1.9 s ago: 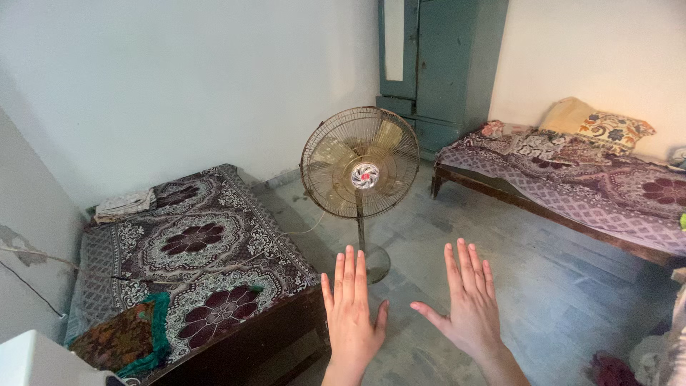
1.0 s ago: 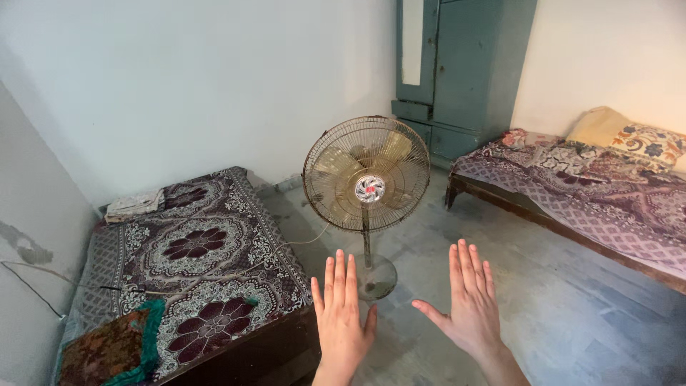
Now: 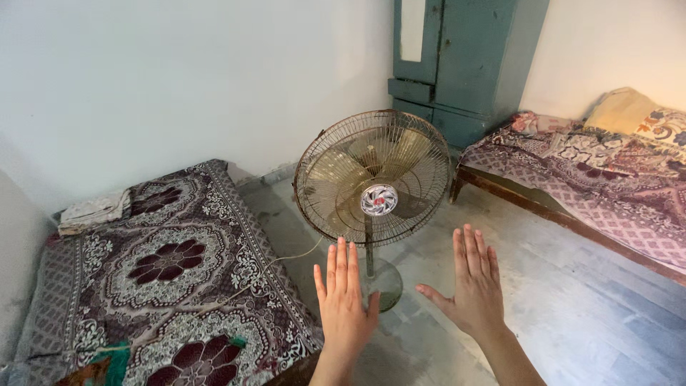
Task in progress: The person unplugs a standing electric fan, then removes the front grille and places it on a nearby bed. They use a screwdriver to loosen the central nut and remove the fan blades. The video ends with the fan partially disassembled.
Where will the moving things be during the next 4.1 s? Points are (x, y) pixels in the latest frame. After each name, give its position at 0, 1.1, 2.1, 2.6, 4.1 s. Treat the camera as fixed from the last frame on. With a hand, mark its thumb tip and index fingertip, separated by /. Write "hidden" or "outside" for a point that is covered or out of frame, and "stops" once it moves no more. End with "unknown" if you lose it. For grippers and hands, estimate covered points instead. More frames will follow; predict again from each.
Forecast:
left hand: (376, 295)/(348, 245) (344, 209)/(323, 170) (102, 193)/(40, 140) outside outside
right hand: (416, 287)/(459, 231) (371, 201)/(390, 158) (97, 175)/(105, 117) outside outside

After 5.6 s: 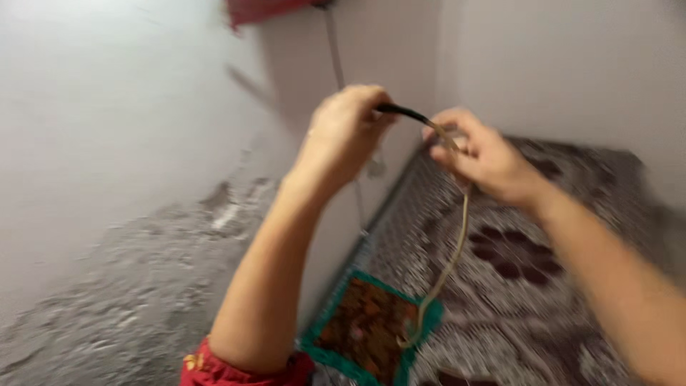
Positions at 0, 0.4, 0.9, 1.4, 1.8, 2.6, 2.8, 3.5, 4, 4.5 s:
cream power cord with green plug: (465, 204) (645, 197) (640, 278) (548, 263) (593, 302) (516, 313) stops
left hand: (392, 114)/(385, 111) (467, 194)/(476, 200) (612, 319)/(600, 340) (608, 269)/(609, 282) (588, 276)/(618, 309) (684, 347)/outside outside unknown
right hand: (443, 159)/(438, 148) (576, 264)/(570, 275) outside/(656, 286) (620, 361)/(609, 344) (625, 294)/(613, 285) outside outside unknown

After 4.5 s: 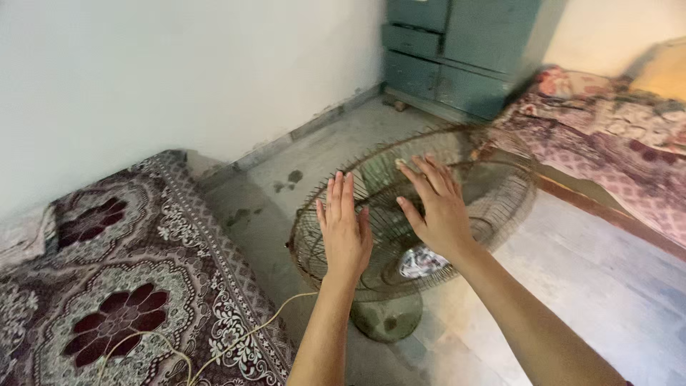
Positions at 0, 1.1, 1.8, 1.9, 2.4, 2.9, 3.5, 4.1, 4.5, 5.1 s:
left hand: (363, 208)/(349, 175) (354, 180)/(350, 178) (382, 223)/(336, 183) (379, 223)/(331, 182) (312, 247)/(287, 218) (299, 243)/(300, 243) (300, 223)/(292, 211) (334, 205)/(323, 194) (401, 193)/(375, 172) (476, 201)/(443, 145)
right hand: (400, 199)/(403, 165) (375, 172)/(381, 166) (377, 182)/(380, 154) (373, 195)/(367, 157) (359, 234)/(343, 183) (349, 233)/(335, 184) (349, 237)/(333, 188) (389, 210)/(387, 158) (447, 195)/(475, 135) (476, 160)/(472, 143)

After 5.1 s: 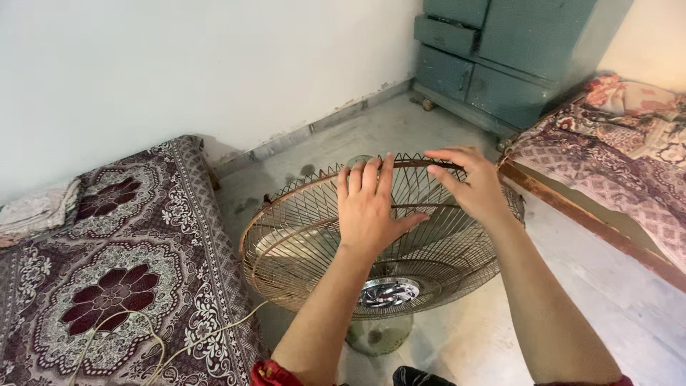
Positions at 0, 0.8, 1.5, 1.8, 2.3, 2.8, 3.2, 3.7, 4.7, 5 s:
left hand: (424, 219)/(388, 154) (429, 216)/(388, 156) (443, 231)/(433, 157) (459, 227)/(458, 155) (470, 223)/(454, 158) (472, 220)/(452, 161) (474, 219)/(452, 161) (450, 264)/(473, 233) (437, 280)/(458, 269) (442, 276)/(458, 260)
right hand: (429, 173)/(429, 153) (419, 164)/(432, 151) (462, 174)/(468, 159) (518, 181)/(518, 175) (498, 187)/(502, 204) (508, 183)/(505, 202) (504, 224)/(501, 204) (474, 242)/(502, 207) (495, 241)/(488, 250) (490, 232)/(491, 239)

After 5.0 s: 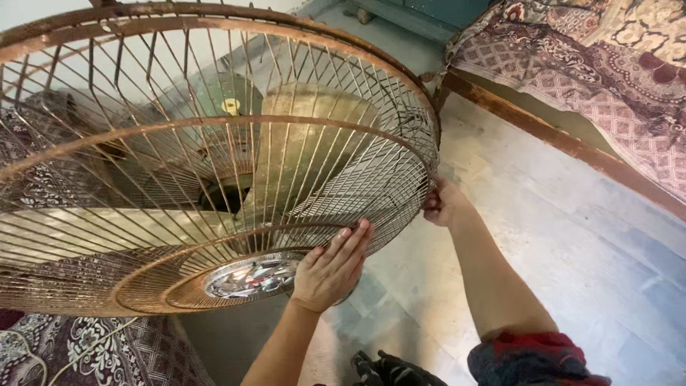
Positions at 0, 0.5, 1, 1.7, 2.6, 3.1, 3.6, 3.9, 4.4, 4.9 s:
round wire front fan grille: (225, 188) (225, 188) (225, 188) (225, 188) (225, 188) (225, 188) (225, 188) (225, 188) (267, 214) (241, 201)
left hand: (359, 251)/(373, 227) (352, 250)/(371, 228) (366, 252)/(381, 229) (369, 235)/(379, 219) (348, 266)/(342, 241) (347, 271)/(350, 241) (350, 274)/(356, 246) (348, 277)/(350, 250) (327, 273)/(324, 269) (314, 274)/(200, 270)
right hand: (434, 177)/(435, 185) (438, 186)/(421, 191) (410, 235)/(399, 219) (391, 229)/(403, 203) (387, 227)/(387, 219) (342, 264)/(341, 257) (311, 262)/(314, 249) (319, 268)/(334, 241) (351, 266)/(327, 244) (395, 251)/(362, 247)

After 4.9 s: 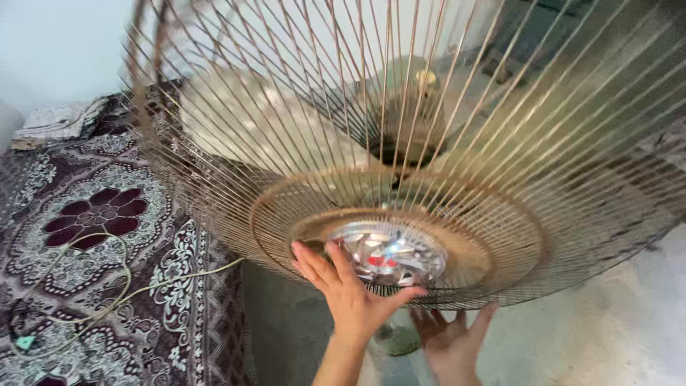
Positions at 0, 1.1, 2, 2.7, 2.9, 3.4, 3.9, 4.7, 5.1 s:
round wire front fan grille: (391, 193) (465, 136) (435, 253) (19, 291) outside outside outside (44, 351) (44, 346)
left hand: (421, 294)/(330, 245) (415, 61)/outside (396, 216)/(177, 2) unknown
right hand: (498, 306)/(450, 292) (553, 293)/(477, 267) (537, 359)/(463, 347) (285, 338)/(246, 328) (222, 289)/(166, 286) (101, 229)/(89, 229) (176, 268)/(171, 265) (186, 338)/(202, 327) (124, 346)/(132, 318)

